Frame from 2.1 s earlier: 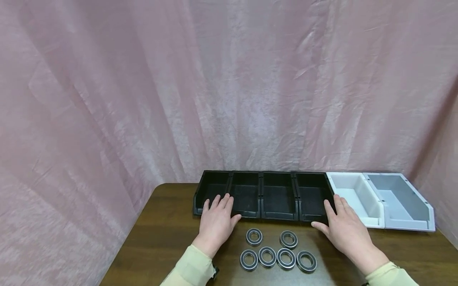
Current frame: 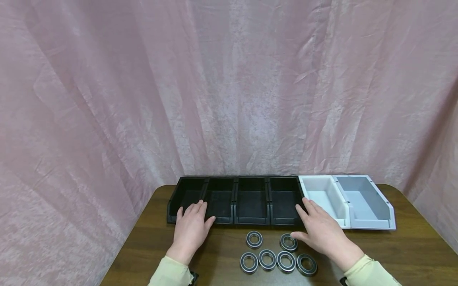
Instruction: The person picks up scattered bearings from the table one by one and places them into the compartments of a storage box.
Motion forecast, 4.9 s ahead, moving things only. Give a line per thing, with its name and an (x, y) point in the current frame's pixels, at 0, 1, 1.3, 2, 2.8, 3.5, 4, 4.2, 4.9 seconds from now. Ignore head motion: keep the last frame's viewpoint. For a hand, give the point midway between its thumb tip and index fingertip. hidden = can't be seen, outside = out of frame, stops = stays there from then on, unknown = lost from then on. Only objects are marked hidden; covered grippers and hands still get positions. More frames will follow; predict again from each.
row of joined black, white and gray storage bins: (277, 202) (270, 204) (269, 204) (267, 204) (261, 206) stops
left hand: (209, 210) (203, 208) (216, 206) (235, 208) (224, 209) (221, 208) (221, 210) stops
right hand: (291, 220) (285, 225) (283, 226) (284, 223) (280, 223) unknown

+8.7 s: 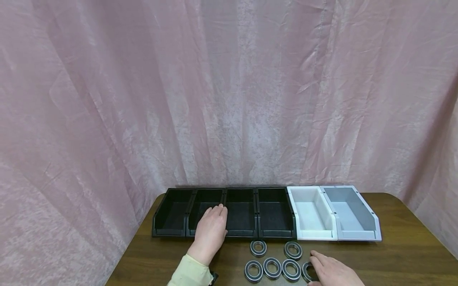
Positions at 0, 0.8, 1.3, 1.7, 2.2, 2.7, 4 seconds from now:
steel ball bearing with black seal: (312, 272) (312, 272) (314, 267) (319, 262) (328, 252) (337, 244) (350, 226)
right hand: (305, 274) (306, 273) (307, 269) (312, 264) (323, 253) (331, 244) (348, 233)

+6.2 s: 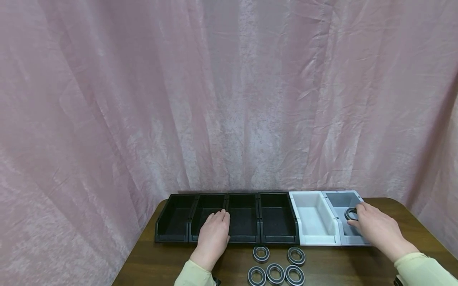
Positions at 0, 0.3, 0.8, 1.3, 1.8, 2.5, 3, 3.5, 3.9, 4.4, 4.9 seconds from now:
steel ball bearing with black seal: (354, 215) (353, 215) (351, 216) (350, 218) (349, 220) (348, 223) stops
right hand: (352, 219) (351, 218) (349, 217) (347, 217) (346, 221) (348, 226) (349, 228) (349, 227) (349, 227) (346, 224) (348, 214)

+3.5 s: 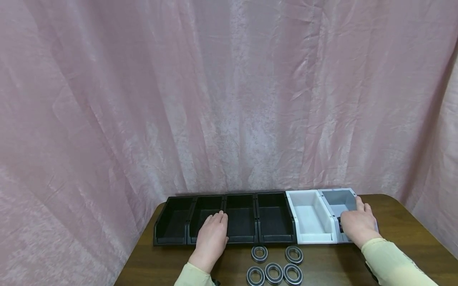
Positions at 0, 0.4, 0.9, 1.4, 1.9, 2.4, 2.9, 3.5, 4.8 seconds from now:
right hand: (346, 224) (345, 224) (343, 221) (344, 211) (341, 218) (327, 231) (315, 242) (305, 253) (295, 263)

